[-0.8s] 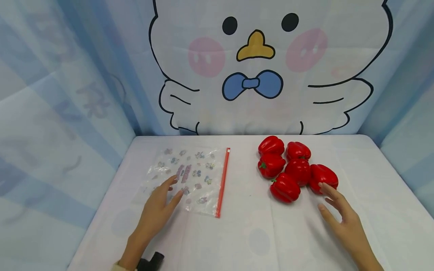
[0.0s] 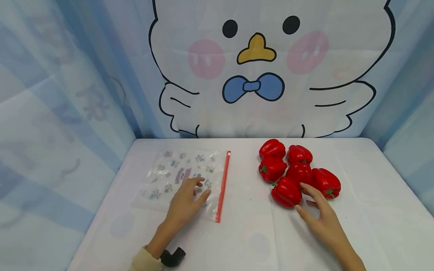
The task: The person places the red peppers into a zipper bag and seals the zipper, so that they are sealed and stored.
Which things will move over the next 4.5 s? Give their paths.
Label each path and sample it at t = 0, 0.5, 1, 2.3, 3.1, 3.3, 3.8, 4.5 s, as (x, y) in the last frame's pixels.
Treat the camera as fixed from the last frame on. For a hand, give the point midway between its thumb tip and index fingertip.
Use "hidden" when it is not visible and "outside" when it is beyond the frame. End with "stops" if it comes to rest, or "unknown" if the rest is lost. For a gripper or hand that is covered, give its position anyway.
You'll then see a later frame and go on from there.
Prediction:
red bell pepper: (286, 193) (286, 193) (286, 192) (284, 194) (279, 195) (276, 196) (265, 196) (250, 184)
left hand: (209, 185) (218, 187) (221, 187) (223, 190) (219, 187) stops
right hand: (297, 193) (294, 194) (289, 193) (288, 193) (282, 194) (279, 195) (268, 195) (254, 183)

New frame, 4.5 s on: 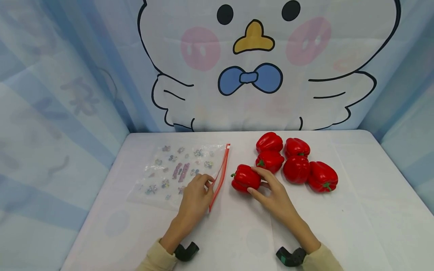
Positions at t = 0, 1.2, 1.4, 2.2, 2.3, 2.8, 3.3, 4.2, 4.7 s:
red bell pepper: (247, 179) (228, 176) (227, 176) (220, 169) (220, 168) (216, 166) (214, 163) (212, 161) (211, 161)
right hand: (251, 178) (231, 176) (229, 175) (224, 168) stops

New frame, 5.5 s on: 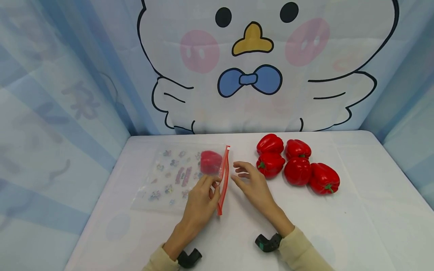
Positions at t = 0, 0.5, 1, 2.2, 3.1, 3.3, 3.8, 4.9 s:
red bell pepper: (271, 165) (271, 165) (271, 165) (268, 167) (264, 169) (262, 171) (254, 170) (245, 171)
right hand: (234, 171) (243, 168) (258, 163) (267, 168) (262, 169) (261, 170) (260, 170) (254, 170)

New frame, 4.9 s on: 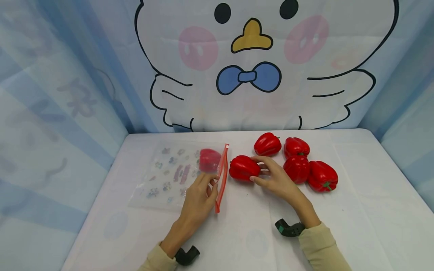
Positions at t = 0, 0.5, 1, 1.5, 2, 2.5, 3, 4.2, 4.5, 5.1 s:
red bell pepper: (244, 169) (235, 173) (228, 178) (224, 181) (220, 181) (218, 181) (209, 181) (199, 178) stops
right hand: (252, 168) (243, 172) (235, 177) (229, 180) (224, 182) (222, 182) (220, 181) (218, 180) (219, 179) (227, 172)

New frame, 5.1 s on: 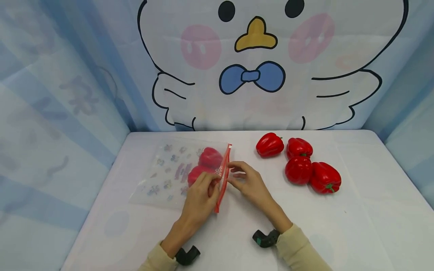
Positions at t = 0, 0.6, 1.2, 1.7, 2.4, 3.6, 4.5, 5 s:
red bell pepper: (270, 145) (270, 145) (270, 146) (269, 145) (268, 147) (249, 160) (234, 166) (231, 166)
right hand: (229, 172) (251, 155) (267, 143) (268, 142) (265, 145) (248, 159) (236, 164) (233, 163)

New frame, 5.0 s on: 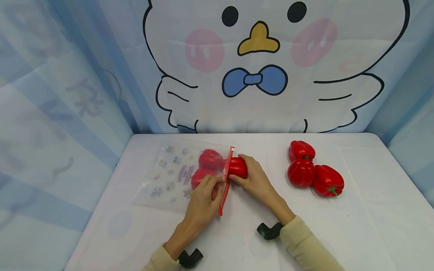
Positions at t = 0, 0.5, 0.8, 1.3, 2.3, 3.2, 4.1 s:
red bell pepper: (211, 161) (207, 160) (205, 159) (204, 159) (197, 157) (190, 156) (189, 156)
red bell pepper: (233, 168) (229, 167) (227, 167) (225, 167) (219, 164) (213, 161) (212, 162)
right hand: (235, 165) (232, 165) (232, 166) (235, 168) (229, 166) (225, 164) (225, 166)

